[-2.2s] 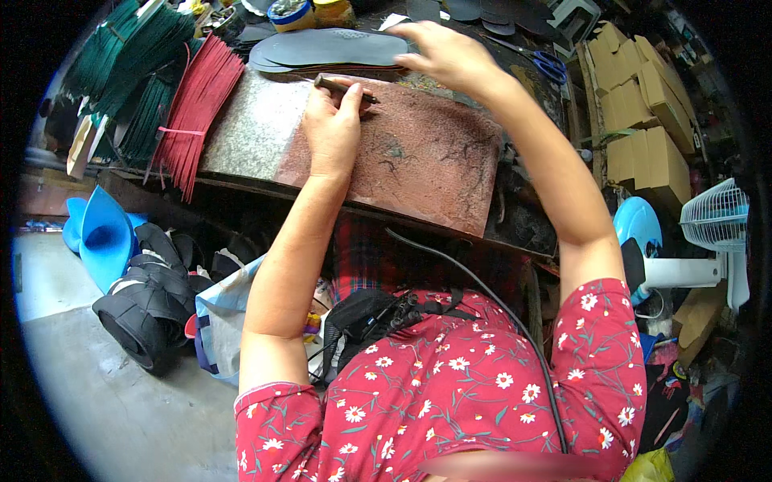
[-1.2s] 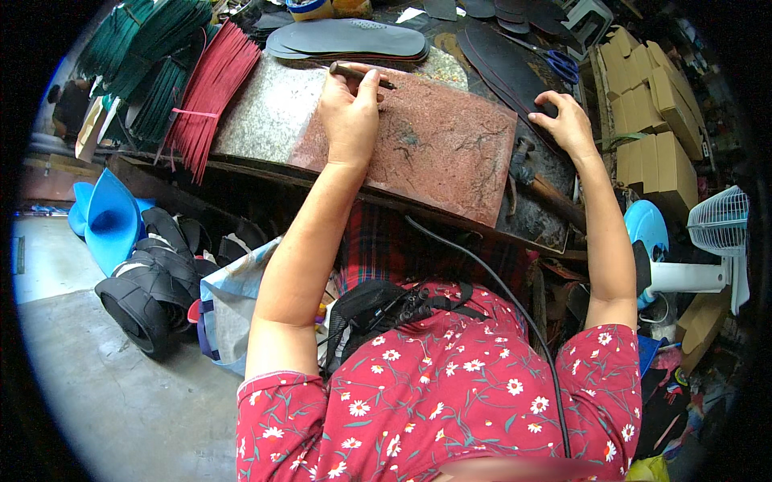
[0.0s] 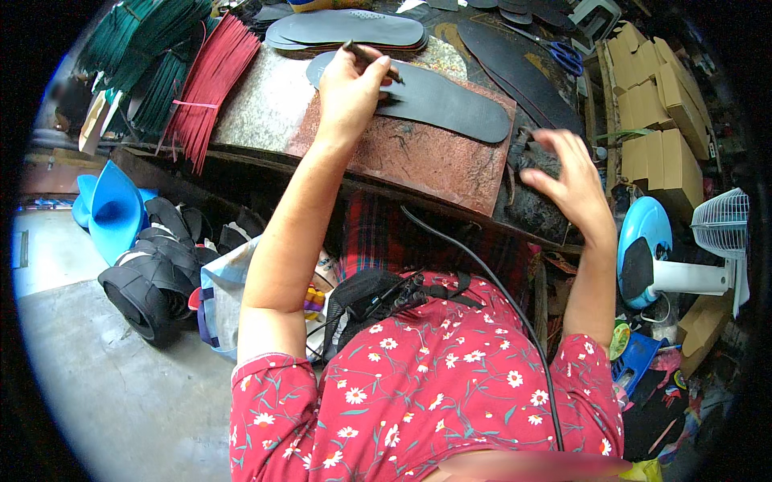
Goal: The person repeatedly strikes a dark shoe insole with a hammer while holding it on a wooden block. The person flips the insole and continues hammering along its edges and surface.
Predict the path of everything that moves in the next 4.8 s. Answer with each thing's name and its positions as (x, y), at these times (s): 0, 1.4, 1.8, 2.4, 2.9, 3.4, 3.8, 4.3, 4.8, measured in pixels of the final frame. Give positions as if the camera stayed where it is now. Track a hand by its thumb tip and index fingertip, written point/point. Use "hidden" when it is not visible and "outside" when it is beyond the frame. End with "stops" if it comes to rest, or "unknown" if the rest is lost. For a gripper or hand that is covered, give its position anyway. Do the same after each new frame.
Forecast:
metal hole punch: (374, 61) (411, 46) (398, 50) (409, 53) (451, 62) (441, 56) (433, 60) (446, 57) (374, 27)
claw hammer with wooden handle: (539, 163) (562, 55) (507, 95) (513, 100) (527, 86) (585, 84) (520, 104) (537, 95) (520, 106)
left hand: (387, 58)/(382, 57) (424, 55)/(415, 46) (413, 48)/(407, 47) (419, 51)/(415, 49) (446, 67)/(445, 58) (452, 64)/(442, 55) (443, 58)/(436, 55) (454, 60)/(446, 52) (393, 24)/(395, 24)
right hand: (527, 171)/(539, 135) (540, 80)/(552, 38) (509, 111)/(514, 87) (515, 112)/(522, 86) (525, 103)/(536, 68) (559, 101)/(571, 66) (526, 120)/(532, 95) (532, 112)/(540, 89) (524, 121)/(531, 102)

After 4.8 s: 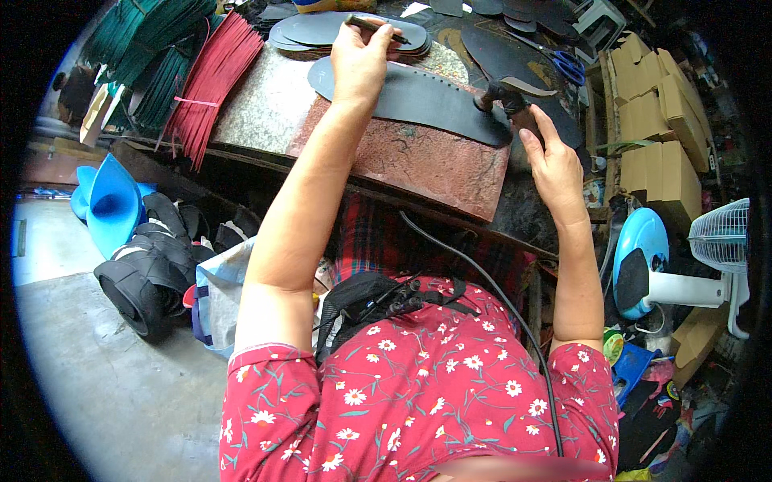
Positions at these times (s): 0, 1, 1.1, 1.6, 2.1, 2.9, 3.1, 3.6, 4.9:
metal hole punch: (378, 30) (394, 50) (405, 54) (404, 55) (449, 62) (424, 60) (430, 60) (447, 64) (421, 53)
claw hammer with wooden handle: (521, 114) (509, 101) (509, 92) (512, 104) (532, 82) (522, 111) (523, 112) (530, 101) (573, 73)
left hand: (397, 28)/(399, 28) (411, 49)/(406, 50) (417, 54)/(409, 51) (421, 50)/(411, 47) (448, 70)/(442, 56) (439, 57)/(433, 54) (440, 61)/(436, 61) (457, 69)/(446, 58) (434, 62)/(424, 51)
right hand: (524, 130)/(532, 111) (509, 113)/(516, 92) (516, 104)/(521, 80) (515, 119)/(523, 95) (534, 103)/(545, 68) (522, 121)/(533, 99) (526, 127)/(533, 107) (524, 116)/(531, 93) (567, 88)/(572, 56)

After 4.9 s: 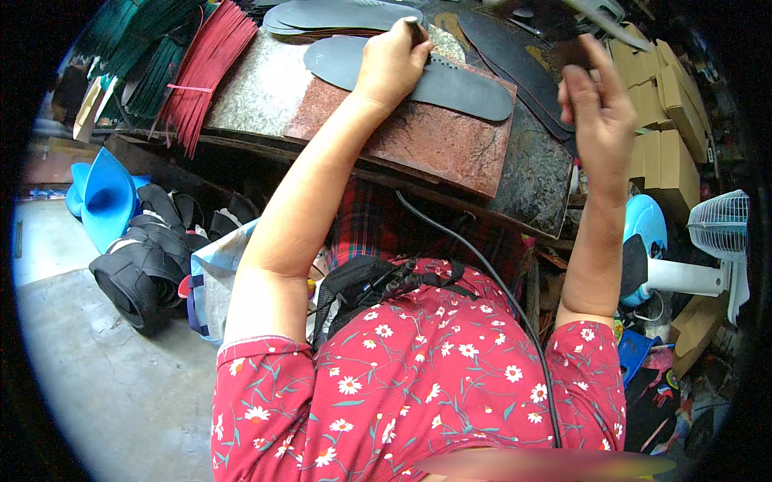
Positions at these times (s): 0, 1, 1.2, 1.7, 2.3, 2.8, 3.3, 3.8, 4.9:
metal hole punch: (417, 35) (410, 37) (425, 39) (390, 19) (435, 37) (414, 34) stops
claw hammer with wooden handle: (572, 53) (521, 90) (532, 79) (518, 92) (523, 38) (561, 51) (515, 84) (517, 81) (533, 57)
left hand: (431, 44)/(420, 33) (423, 32)/(420, 35) (441, 45)/(425, 38) (400, 18)/(398, 19) (440, 48)/(428, 35) (431, 43)/(417, 32) (430, 38)/(422, 37) (436, 36)/(423, 31) (430, 40)/(418, 33)
right hand: (566, 67)/(570, 37) (522, 101)/(530, 87) (532, 92)/(537, 68) (522, 107)/(529, 88) (522, 60)/(528, 27) (561, 73)/(565, 43) (519, 96)/(526, 78) (516, 97)/(526, 79) (539, 77)/(545, 52)

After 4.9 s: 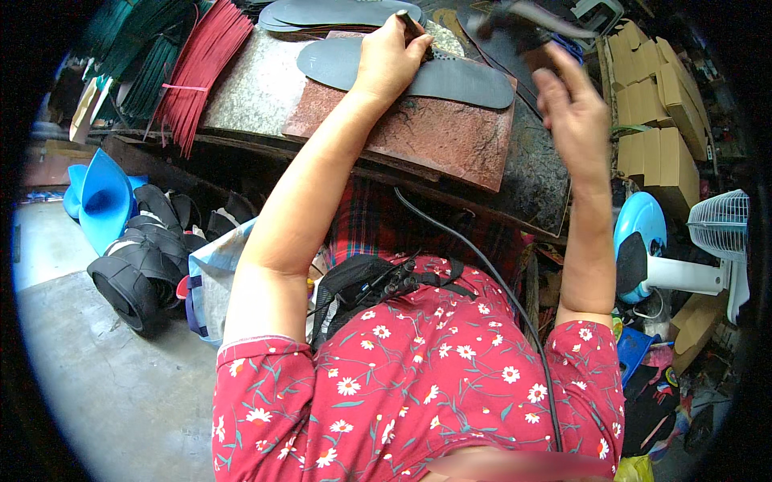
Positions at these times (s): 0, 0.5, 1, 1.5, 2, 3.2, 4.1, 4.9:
metal hole punch: (415, 33) (391, 23) (420, 32) (395, 26) (412, 52) (370, 27) (355, 42) (393, 32)
claw hammer with wooden handle: (538, 55) (516, 83) (614, 52) (554, 159) (542, 143) (542, 143) hidden (556, 163)
dark shoe insole: (408, 72) (408, 74) (408, 71) (409, 73) (354, 55) (344, 11) stops
dark shoe insole: hidden hidden hidden (519, 66) hidden (515, 51) (409, 74) (417, 80)
left hand: (429, 36)/(416, 29) (404, 20)/(399, 22) (432, 40)/(416, 31) (404, 20)/(403, 21) (430, 46)/(423, 37) (386, 22)/(376, 23) (365, 34)/(363, 33) (408, 32)/(402, 31)
right hand: (540, 75)/(546, 49) (517, 99)/(525, 82) (597, 62)/(601, 26) (545, 169)/(551, 147) (448, 62)/(423, 27) (526, 96)/(534, 72) (455, 114)/(445, 84) (553, 173)/(564, 153)

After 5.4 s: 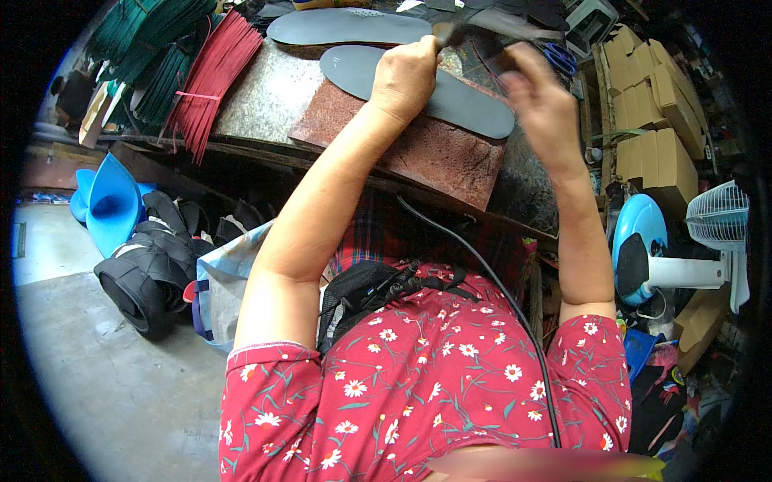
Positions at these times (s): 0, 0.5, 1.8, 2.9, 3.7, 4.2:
metal hole punch: (434, 49) (413, 48) (438, 54) (447, 58) (399, 47) (435, 50)
claw hammer with wooden handle: (505, 61) (538, 65) (582, 83) (557, 98) (521, 99) (504, 67)
left hand: (440, 59)/(430, 49) (428, 51)/(416, 42) (451, 60)/(438, 53) (461, 61)/(446, 55) (411, 48)/(402, 46) (437, 56)/(425, 45)
right hand: (517, 71)/(525, 40) (534, 86)/(544, 55) (566, 104)/(579, 74) (556, 113)/(563, 91) (522, 115)/(529, 96) (505, 84)/(510, 59)

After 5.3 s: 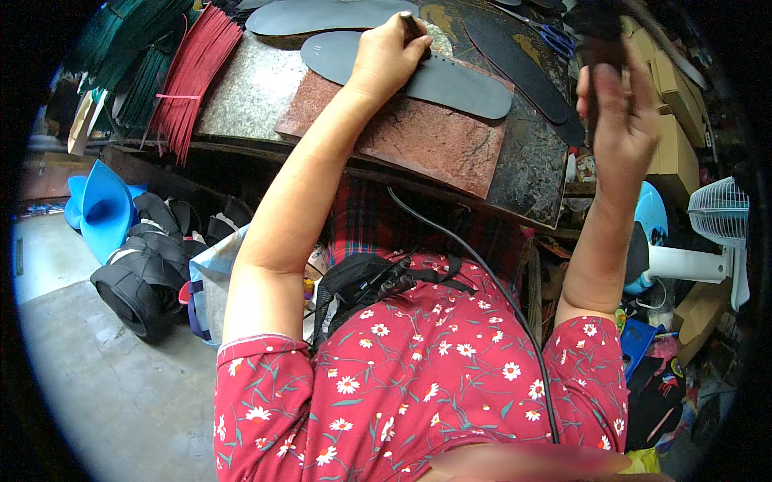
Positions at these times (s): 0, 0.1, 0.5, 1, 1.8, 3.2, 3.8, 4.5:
metal hole punch: (415, 33) (437, 36) (418, 34) (413, 34) (379, 16) (401, 31) (415, 33) (445, 36)
claw hammer with wooden handle: (602, 51) (597, 56) (526, 81) (525, 88) (520, 91) (518, 78) (524, 75) (528, 65)
left hand: (432, 37)/(417, 28) (444, 45)/(431, 35) (428, 36)/(416, 30) (432, 30)/(422, 31) (396, 17)/(392, 16) (416, 29)/(407, 25) (435, 38)/(430, 32) (445, 43)/(433, 34)
right hand: (596, 70)/(598, 35) (572, 66)/(575, 28) (530, 93)/(536, 76) (527, 100)/(535, 81) (522, 106)/(530, 84) (520, 91)/(529, 70) (518, 86)/(526, 65) (518, 82)/(528, 60)

